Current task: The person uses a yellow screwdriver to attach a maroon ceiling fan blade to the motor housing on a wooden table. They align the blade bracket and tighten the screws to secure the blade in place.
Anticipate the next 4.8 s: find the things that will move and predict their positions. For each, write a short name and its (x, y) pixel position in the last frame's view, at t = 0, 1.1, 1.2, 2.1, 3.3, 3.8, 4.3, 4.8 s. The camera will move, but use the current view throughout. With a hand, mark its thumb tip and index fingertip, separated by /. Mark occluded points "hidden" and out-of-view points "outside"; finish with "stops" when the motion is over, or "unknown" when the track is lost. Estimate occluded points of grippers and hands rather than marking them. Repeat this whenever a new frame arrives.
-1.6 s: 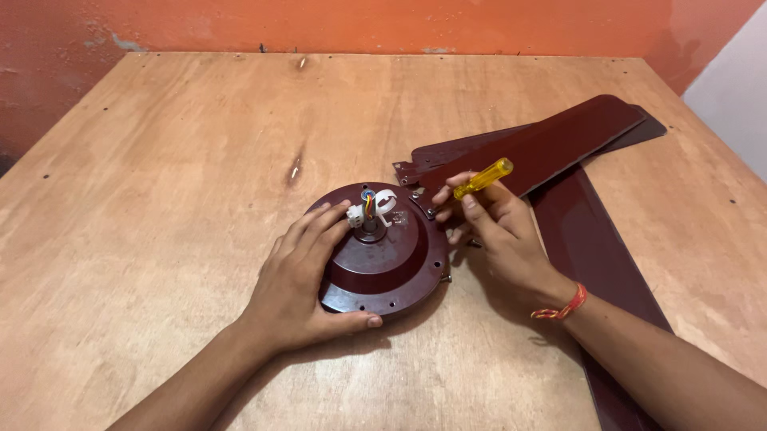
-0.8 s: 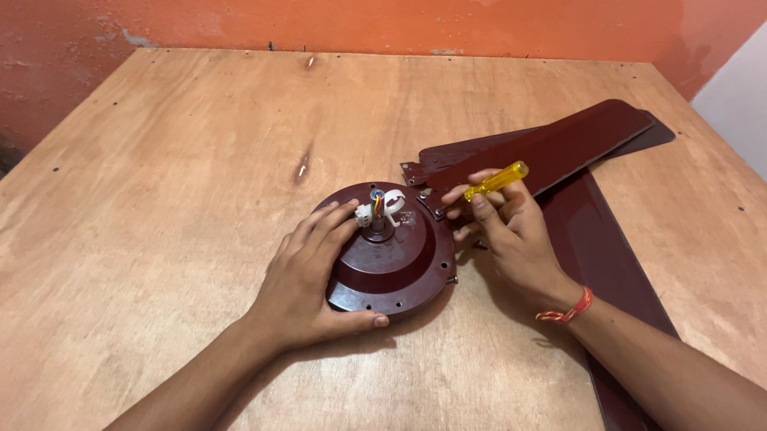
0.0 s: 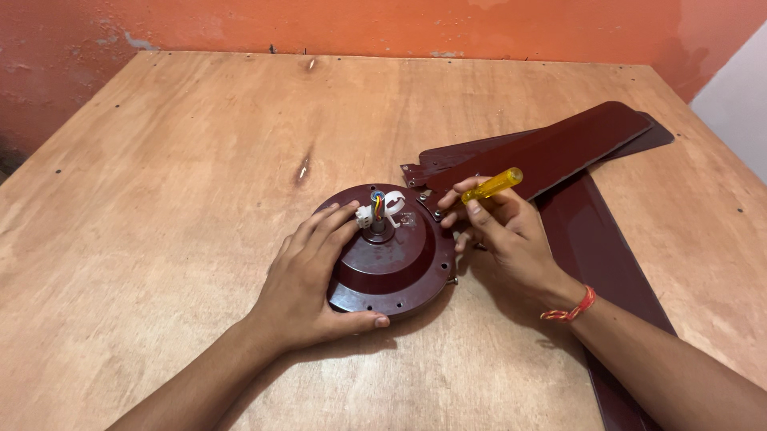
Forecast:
yellow screwdriver: (485, 188) (476, 234) (476, 234) (468, 224) (470, 227) (471, 227) (470, 226) (508, 182)
right hand: (470, 201)/(456, 194) (447, 226)/(448, 211) (449, 225)/(447, 211) (437, 223)/(447, 215) (442, 221)/(446, 215) (440, 223)/(447, 216) (444, 219)/(446, 214) (482, 185)/(480, 172)

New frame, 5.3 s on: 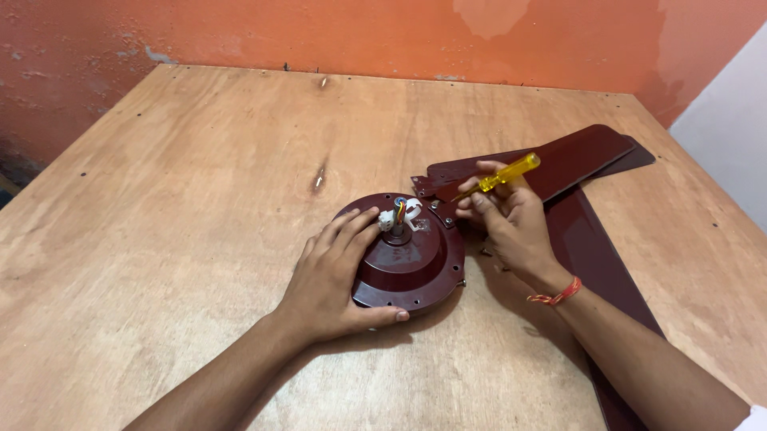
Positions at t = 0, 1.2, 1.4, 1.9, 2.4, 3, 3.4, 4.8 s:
yellow screwdriver: (500, 177) (474, 178) (470, 177) (479, 177) (513, 210) (464, 238) (468, 236) (477, 237)
right hand: (477, 194)/(477, 168) (459, 208)/(452, 203) (458, 207)/(445, 202) (458, 209)/(453, 201) (479, 187)/(471, 185) (442, 227)/(459, 222) (444, 224)/(456, 220) (447, 225)/(449, 217)

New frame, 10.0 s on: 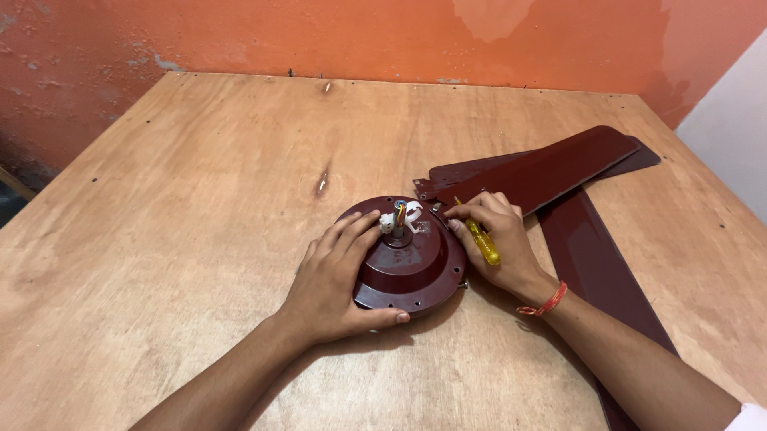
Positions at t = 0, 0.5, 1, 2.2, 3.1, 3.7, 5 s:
yellow screwdriver: (481, 238) (481, 238) (489, 236) (498, 224) (465, 148) (458, 156) (456, 160)
right hand: (452, 225)/(449, 216) (452, 225)/(451, 218) (459, 221)/(460, 216) (478, 203)/(470, 187) (448, 173)/(447, 185) (443, 185)/(444, 198) (443, 195)/(442, 200)

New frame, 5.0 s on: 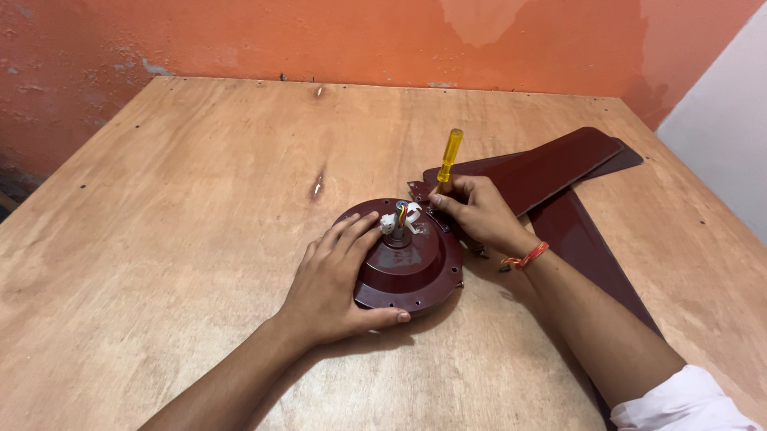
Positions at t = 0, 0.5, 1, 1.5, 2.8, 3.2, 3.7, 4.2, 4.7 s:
right hand: (435, 197)/(434, 202) (433, 201)/(427, 191) (435, 189)/(430, 198) (436, 191)/(436, 192) (438, 189)/(432, 172) (442, 180)/(435, 180) (441, 181)/(440, 181) (439, 184)/(439, 164) (440, 185)/(438, 175)

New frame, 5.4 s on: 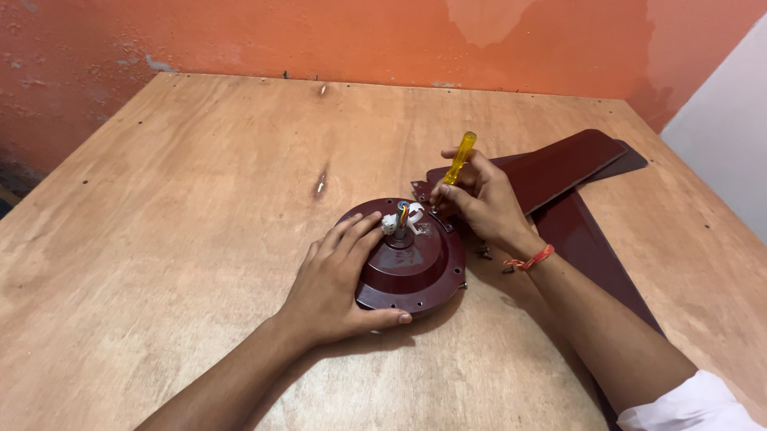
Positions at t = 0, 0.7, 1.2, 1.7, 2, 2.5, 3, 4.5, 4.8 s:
yellow screwdriver: (457, 165) (460, 158) (443, 207) stops
right hand: (444, 186)/(442, 156) (461, 182)/(449, 177) (430, 217)/(445, 212) (437, 217)/(436, 207) (440, 217)/(449, 210) (438, 216)/(448, 213) (436, 217)/(452, 214) (437, 214)/(437, 203) (435, 215)/(447, 215)

